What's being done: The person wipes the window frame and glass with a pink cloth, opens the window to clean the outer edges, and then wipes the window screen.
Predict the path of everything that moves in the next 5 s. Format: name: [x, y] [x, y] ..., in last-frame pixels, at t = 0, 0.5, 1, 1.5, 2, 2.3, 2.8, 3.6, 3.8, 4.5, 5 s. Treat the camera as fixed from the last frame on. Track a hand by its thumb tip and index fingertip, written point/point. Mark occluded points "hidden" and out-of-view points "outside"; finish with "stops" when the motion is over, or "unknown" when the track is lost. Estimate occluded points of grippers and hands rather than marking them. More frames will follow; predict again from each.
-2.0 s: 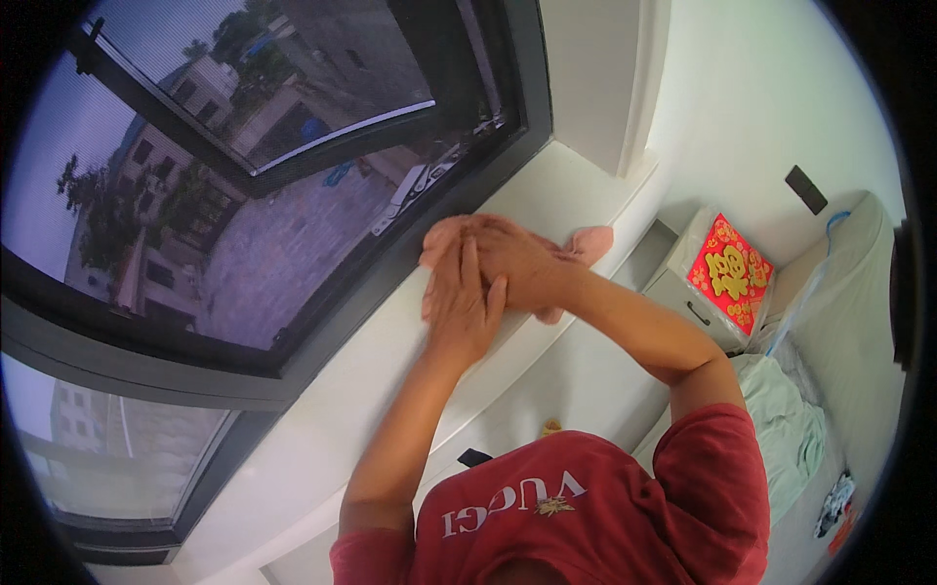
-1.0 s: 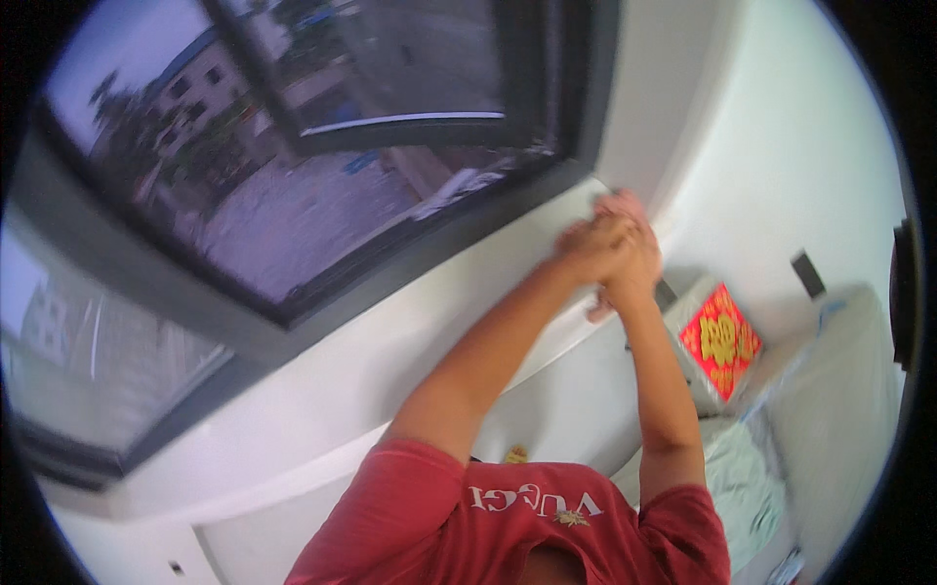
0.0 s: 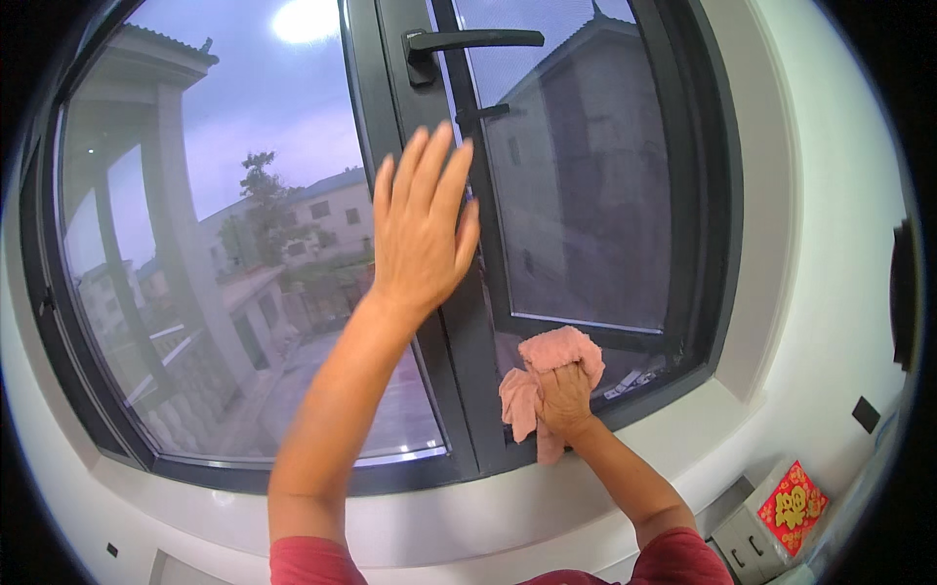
pink cloth: [548, 374] [547, 253] [536, 243] [544, 242] [516, 132] [493, 70] [494, 55] [697, 79] [709, 95] [710, 304] [712, 283]
dark-framed hinged window screen: [578, 205] [596, 195] [578, 182] [566, 179] stops
left hand: [464, 205]/[466, 146] [523, 56]/[500, 34] [533, 64]/[512, 56] [461, 171]/[468, 166] [453, 220]/[463, 166] [479, 242]/[492, 197] [493, 199]/[487, 147] [472, 197]/[465, 147] [487, 191]/[477, 144] [493, 186]/[488, 142] [497, 185]/[485, 138]
right hand: [533, 388]/[535, 355] [525, 268]/[533, 222] [515, 255]/[521, 204] [523, 254]/[529, 202] [483, 123]/[482, 84] outside outside [697, 49]/[680, 30] [691, 71]/[687, 51] [701, 298]/[701, 300] [711, 291]/[701, 263]

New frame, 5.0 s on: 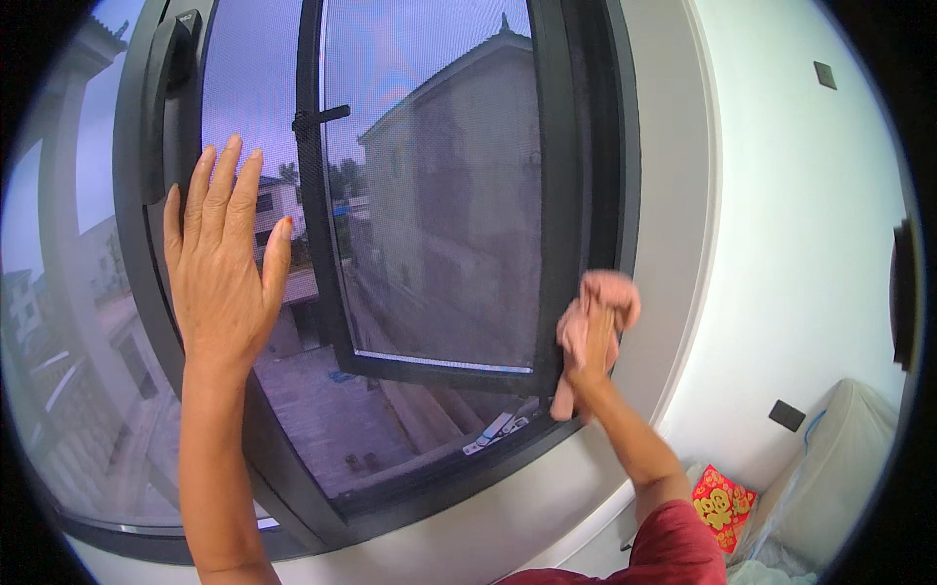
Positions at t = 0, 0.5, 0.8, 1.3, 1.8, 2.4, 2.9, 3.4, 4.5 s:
pink cloth: [597, 319] [595, 85] [540, 29] [326, 136] [358, 133] [617, 150] [534, 137] [297, 228] [579, 205]
left hand: [269, 218]/[252, 150] [282, 225]/[250, 150] [294, 231]/[257, 153] [276, 230]/[218, 142] [277, 229]/[245, 148] [269, 245]/[241, 170] unknown
right hand: [596, 330]/[583, 294] [568, 39]/[569, 29] [495, 8]/outside [198, 89]/[214, 61] [265, 104]/[272, 76] [595, 113]/[589, 99] [486, 139]/[496, 105] [211, 259]/[224, 227] [535, 239]/[555, 202]

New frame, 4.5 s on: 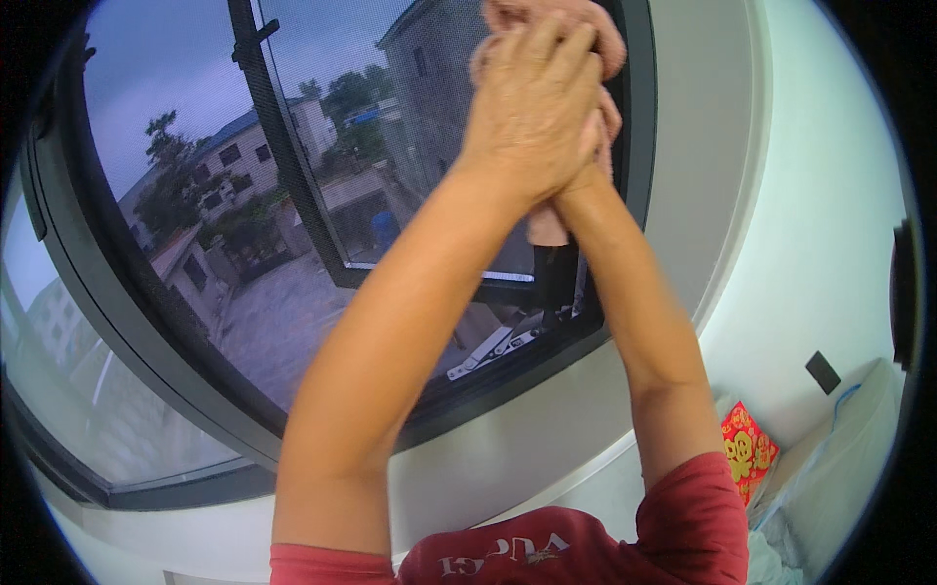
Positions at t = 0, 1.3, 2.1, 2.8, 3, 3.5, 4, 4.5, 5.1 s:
pink cloth: [568, 66] [242, 301] [485, 229] [618, 239] [577, 265] [402, 382] [257, 245] [171, 26] [553, 48]
left hand: [592, 115]/[590, 69] [258, 377]/[240, 331] [516, 308]/[520, 249] [620, 296]/[619, 267] [585, 326]/[583, 298] [396, 449]/[404, 414] [250, 378]/[208, 339] [208, 274]/[153, 220] [195, 267]/[161, 217]
right hand: [518, 115]/[539, 67] [235, 348]/[219, 307] [473, 293]/[471, 255] [571, 281]/[572, 252] [536, 306]/[533, 277] [390, 414]/[362, 394] [263, 307]/[241, 284] unknown

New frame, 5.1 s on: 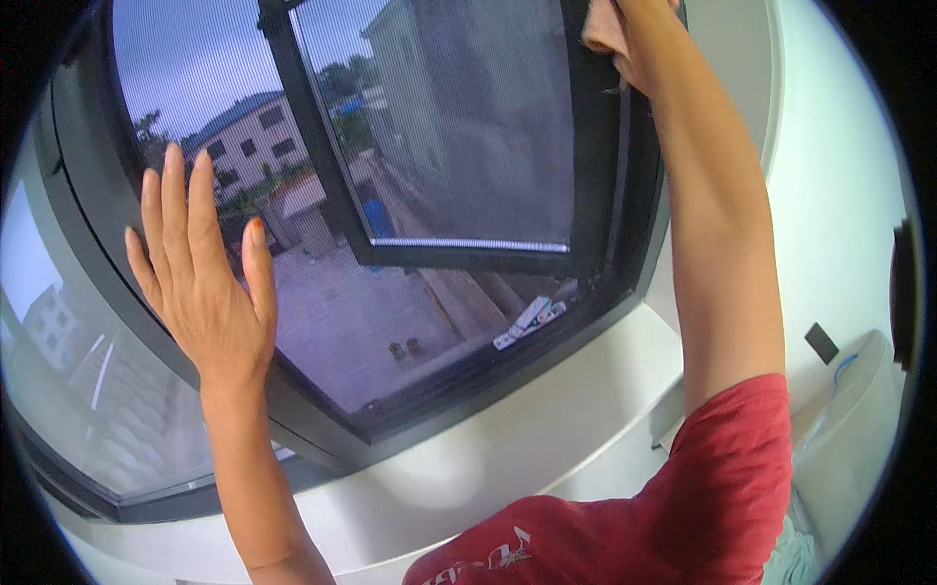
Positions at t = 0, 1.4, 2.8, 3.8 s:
pink cloth: [608, 32] outside [525, 347] [273, 498]
left hand: [242, 218]/[204, 154] [281, 226]/[247, 152] unknown

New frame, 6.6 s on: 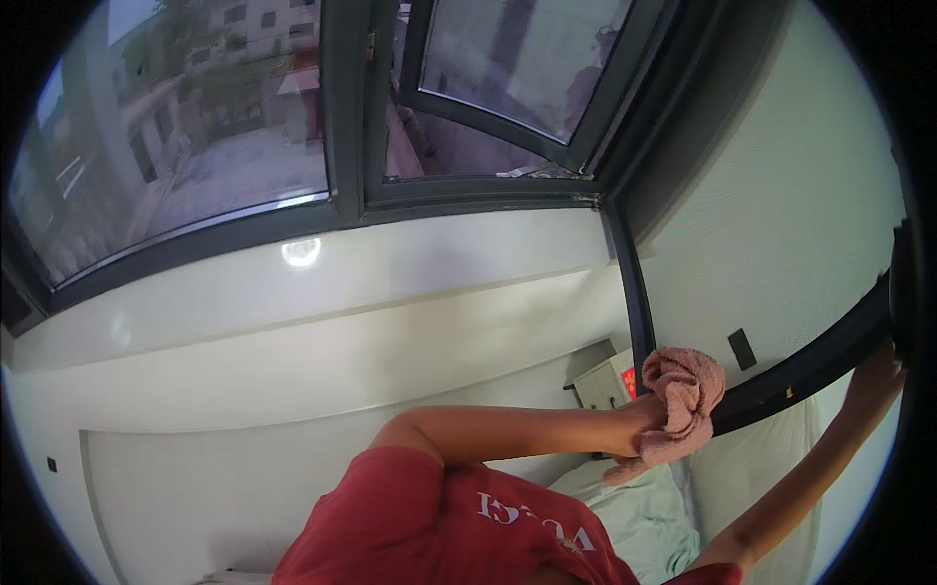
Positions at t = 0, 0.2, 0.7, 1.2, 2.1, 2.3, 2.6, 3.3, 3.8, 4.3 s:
pink cloth: [676, 402] [676, 372] [549, 177] [548, 153] [542, 157] [523, 148] [463, 120] [435, 121] [546, 163] [425, 113]
dark-framed hinged window screen: [761, 249] [768, 254] [760, 268] [715, 238] stops
left hand: [657, 455]/[683, 424] [667, 427]/[688, 394] [588, 215]/[575, 187] [567, 170]/[564, 162] [416, 56]/[409, 66] [408, 55]/[404, 65] [398, 54]/[402, 67] [400, 57]/[407, 70] [394, 59]/[405, 70] [390, 62]/[409, 72]

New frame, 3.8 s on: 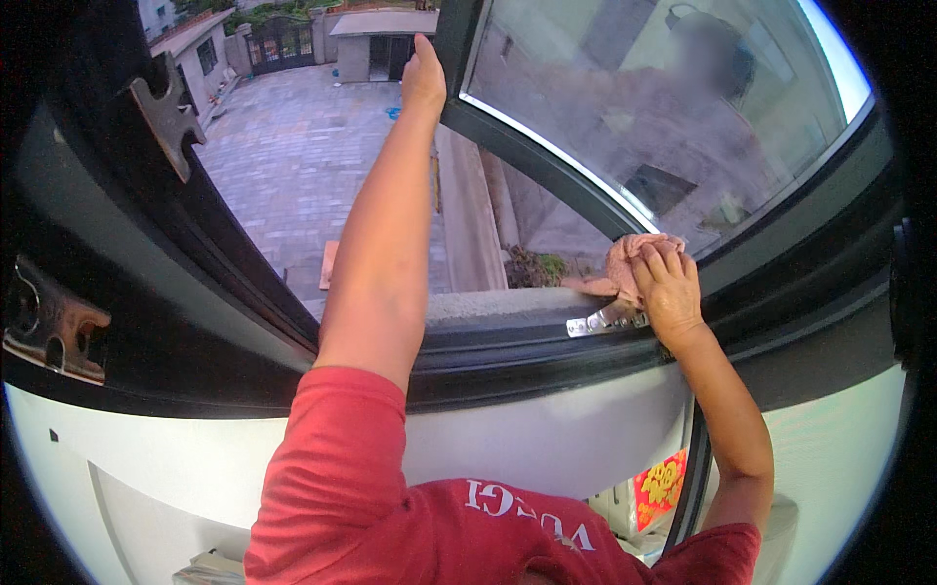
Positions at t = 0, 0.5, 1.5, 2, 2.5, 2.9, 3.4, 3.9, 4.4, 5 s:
pink cloth: [632, 268] [453, 139] [592, 223] [648, 314] [605, 315] [518, 334] [379, 279] [740, 391] [746, 467] [774, 499]
left hand: [409, 38]/[433, 52] [404, 42]/[440, 55] [431, 77]/[423, 72] [494, 412]/[515, 353] [483, 424]/[502, 360] [514, 462]/[522, 425] [485, 511]/[507, 477] [690, 424]/[708, 346] [784, 404]/[789, 430] [799, 483]/[811, 455]
right hand: [638, 277]/[630, 249] [470, 138]/[460, 108] [633, 211]/[626, 169] [667, 316]/[676, 291] [617, 332]/[629, 305] [530, 342]/[528, 314] [433, 276]/[426, 231] [683, 445]/[754, 390] unknown

